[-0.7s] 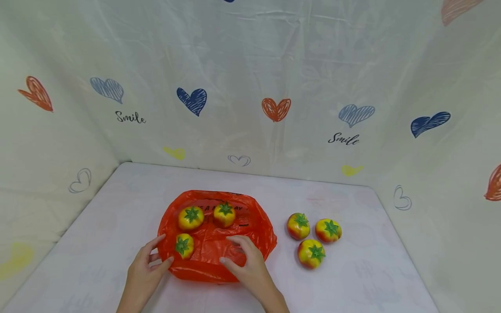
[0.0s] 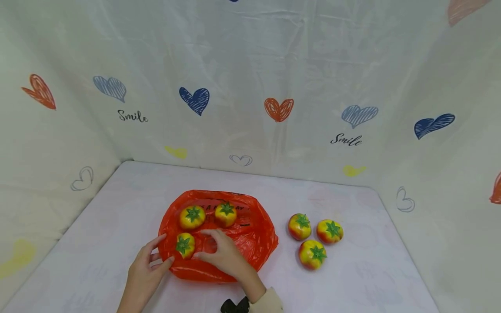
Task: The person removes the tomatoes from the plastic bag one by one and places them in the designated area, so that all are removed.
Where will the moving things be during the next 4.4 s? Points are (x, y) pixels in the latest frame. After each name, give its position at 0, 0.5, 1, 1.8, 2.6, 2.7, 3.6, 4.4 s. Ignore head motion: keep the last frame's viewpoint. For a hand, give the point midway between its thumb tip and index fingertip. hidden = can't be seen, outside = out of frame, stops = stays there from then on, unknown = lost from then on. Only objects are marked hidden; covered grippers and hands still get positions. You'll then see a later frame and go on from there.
yellow-red tomato: (186, 245) (186, 245) (185, 246) (185, 246) (191, 243) (192, 244) (216, 243) (251, 243)
right hand: (193, 245) (188, 245) (185, 245) (181, 249) (188, 247) (189, 246) (215, 244) (251, 245)

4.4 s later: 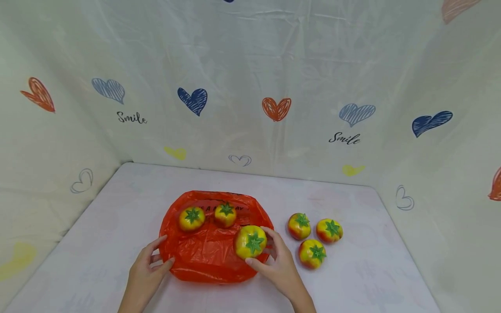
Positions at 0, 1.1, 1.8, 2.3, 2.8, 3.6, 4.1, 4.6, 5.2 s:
yellow-red tomato: (250, 243) (313, 241) (341, 248) (346, 254) (346, 258) stops
right hand: (250, 244) (318, 244) (347, 252) (353, 259) (353, 262) (350, 261) (350, 261) (351, 262) (351, 272)

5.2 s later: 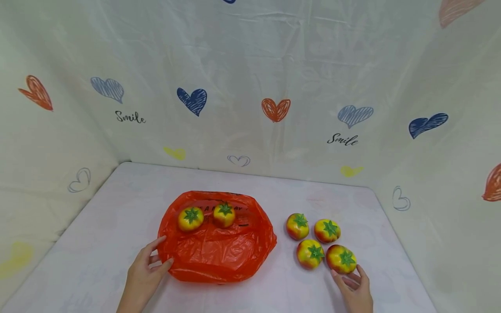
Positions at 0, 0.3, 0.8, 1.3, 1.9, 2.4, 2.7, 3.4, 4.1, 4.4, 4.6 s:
right hand: (348, 272) (344, 279) (328, 279) (287, 264) (256, 234) (231, 218) (223, 215) (219, 214) stops

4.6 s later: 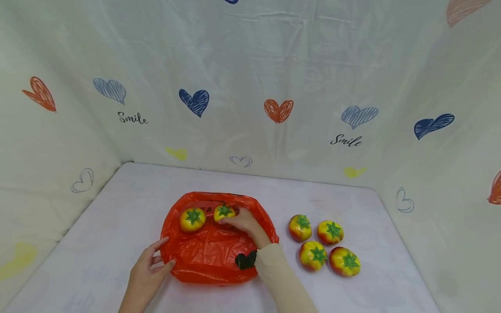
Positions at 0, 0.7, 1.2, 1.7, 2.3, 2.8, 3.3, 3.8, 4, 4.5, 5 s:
yellow-red tomato: (225, 215) (224, 216) (227, 217) (235, 219) (252, 229) (268, 239) (279, 248) (285, 252) (288, 256) (292, 263) (292, 268)
right hand: (220, 215) (221, 217) (223, 217) (232, 220) (250, 230) (266, 240) (277, 247) (285, 252) (288, 255) (292, 263) (291, 270)

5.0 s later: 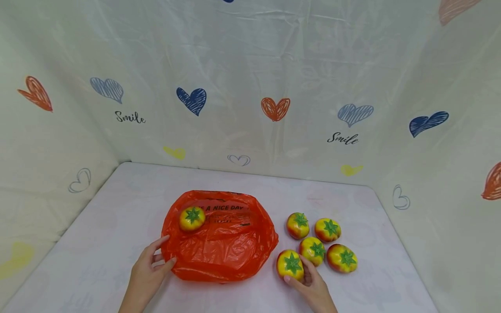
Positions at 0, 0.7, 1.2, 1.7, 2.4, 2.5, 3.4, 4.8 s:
right hand: (290, 267) (292, 270) (291, 269) (295, 270) (286, 255) (282, 252) (230, 222) (202, 217)

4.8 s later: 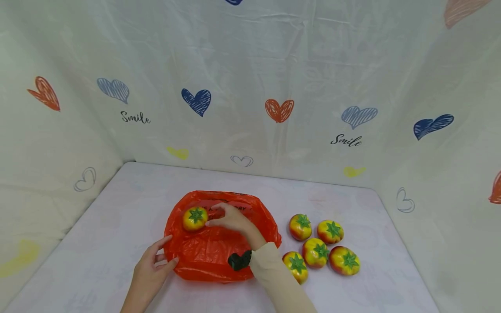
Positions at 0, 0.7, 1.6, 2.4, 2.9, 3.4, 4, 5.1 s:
yellow-red tomato: (195, 218) (195, 218) (195, 218) (196, 218) (196, 217) (198, 216) (203, 215) (231, 225)
right hand: (205, 217) (202, 219) (197, 218) (195, 218) (196, 219) (198, 217) (204, 216) (233, 228)

